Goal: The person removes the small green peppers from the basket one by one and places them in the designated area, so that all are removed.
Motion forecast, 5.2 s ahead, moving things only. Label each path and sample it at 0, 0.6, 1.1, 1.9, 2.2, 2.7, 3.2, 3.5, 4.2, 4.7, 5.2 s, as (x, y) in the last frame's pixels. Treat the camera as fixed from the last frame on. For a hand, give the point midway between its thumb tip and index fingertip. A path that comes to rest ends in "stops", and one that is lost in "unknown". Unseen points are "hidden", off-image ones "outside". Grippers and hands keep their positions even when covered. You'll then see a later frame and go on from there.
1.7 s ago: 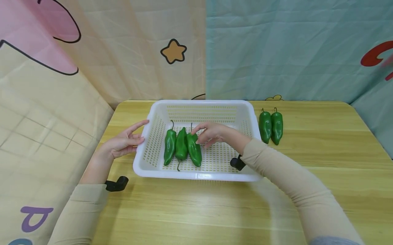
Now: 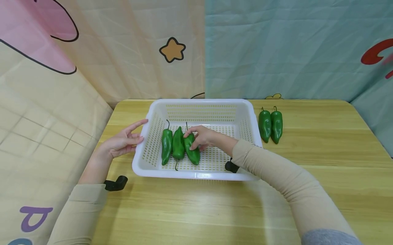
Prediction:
green pepper: (192, 148) (191, 147) (189, 148) (186, 143) (186, 140) (189, 137) (195, 134) (199, 131) (214, 127) (228, 126) (242, 126)
right hand: (186, 145) (185, 143) (183, 143) (180, 137) (181, 134) (184, 130) (189, 127) (194, 124) (210, 120) (225, 117) (238, 118)

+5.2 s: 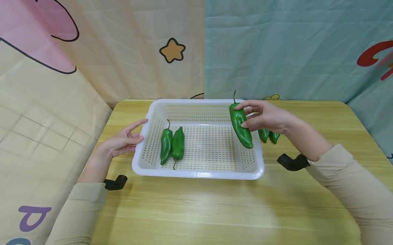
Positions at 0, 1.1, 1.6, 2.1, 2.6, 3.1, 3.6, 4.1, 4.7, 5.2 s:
green pepper: (241, 126) (261, 128) (269, 130) (277, 132) (282, 134) (287, 135) stops
right hand: (238, 117) (260, 120) (269, 122) (277, 124) (282, 127) (287, 128) stops

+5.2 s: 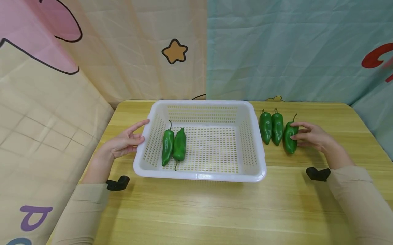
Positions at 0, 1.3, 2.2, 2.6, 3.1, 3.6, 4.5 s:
right hand: (290, 130) (286, 124) (292, 116) (288, 111) (271, 110) (249, 111) (213, 116)

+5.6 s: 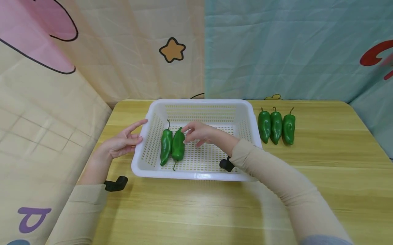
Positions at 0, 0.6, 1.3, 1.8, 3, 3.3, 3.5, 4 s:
green pepper: (178, 145) (178, 145) (178, 146) (179, 145) (181, 143) (180, 141) (180, 139) (182, 137)
right hand: (181, 138) (177, 138) (171, 140) (172, 140) (174, 138) (174, 136) (174, 134) (176, 131)

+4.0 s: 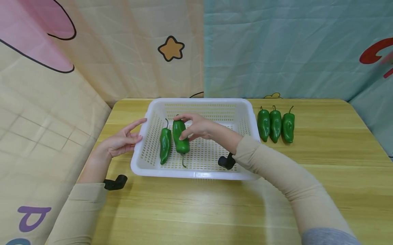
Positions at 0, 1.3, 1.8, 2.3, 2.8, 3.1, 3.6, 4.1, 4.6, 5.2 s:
green pepper: (181, 135) (189, 131) (196, 129) (204, 127) (214, 121) (225, 120) (242, 120) (263, 123) (282, 128) (295, 131)
right hand: (175, 130) (184, 124) (192, 122) (201, 119) (212, 112) (223, 111) (239, 111) (260, 113) (283, 119) (297, 122)

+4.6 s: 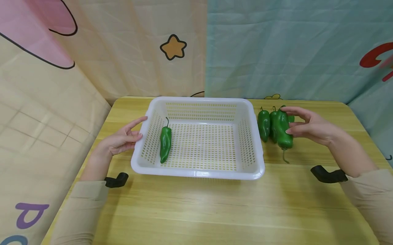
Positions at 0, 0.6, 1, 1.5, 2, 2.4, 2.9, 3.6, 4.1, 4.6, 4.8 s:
green pepper: (282, 129) (295, 132) (301, 133) (302, 135) (303, 135) (301, 135) (301, 131) stops
right hand: (284, 120) (298, 123) (304, 125) (304, 127) (302, 129) (301, 128) (301, 125) (301, 120) (305, 118) (308, 114) (306, 112)

